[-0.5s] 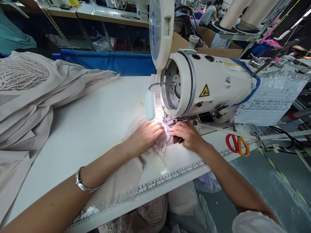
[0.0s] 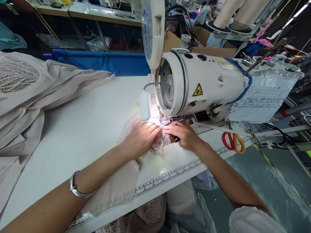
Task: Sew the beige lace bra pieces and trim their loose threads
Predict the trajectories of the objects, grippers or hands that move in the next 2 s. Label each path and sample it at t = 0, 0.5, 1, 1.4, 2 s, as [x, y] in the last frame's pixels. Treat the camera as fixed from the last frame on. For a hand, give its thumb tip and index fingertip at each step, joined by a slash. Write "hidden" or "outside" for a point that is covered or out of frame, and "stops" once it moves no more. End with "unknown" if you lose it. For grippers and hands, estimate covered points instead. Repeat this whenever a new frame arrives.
beige lace bra piece: [138, 145] [138, 141] [137, 138] [135, 134] [134, 131]
left hand: [157, 134]/[161, 132] [156, 134]/[160, 132] [158, 136]/[160, 129] [158, 141]/[166, 137] [150, 133]/[162, 131]

